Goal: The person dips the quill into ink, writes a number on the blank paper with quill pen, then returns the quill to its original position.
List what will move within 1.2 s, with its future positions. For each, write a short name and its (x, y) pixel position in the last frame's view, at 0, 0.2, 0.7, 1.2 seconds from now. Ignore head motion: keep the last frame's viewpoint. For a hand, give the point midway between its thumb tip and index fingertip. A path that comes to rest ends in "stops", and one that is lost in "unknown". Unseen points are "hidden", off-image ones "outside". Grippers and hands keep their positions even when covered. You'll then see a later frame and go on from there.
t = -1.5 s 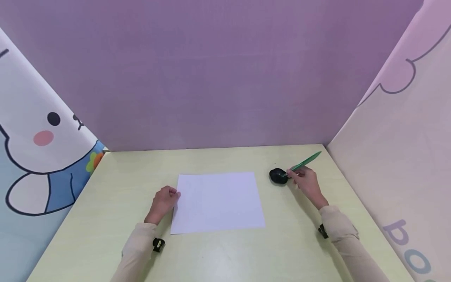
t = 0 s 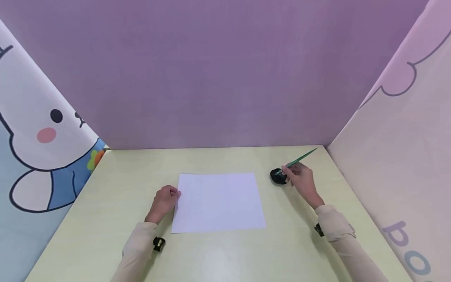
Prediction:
green feather quill pen: (297, 161) (295, 162) (288, 163) (285, 163)
right hand: (282, 168) (280, 169) (275, 170) (271, 170)

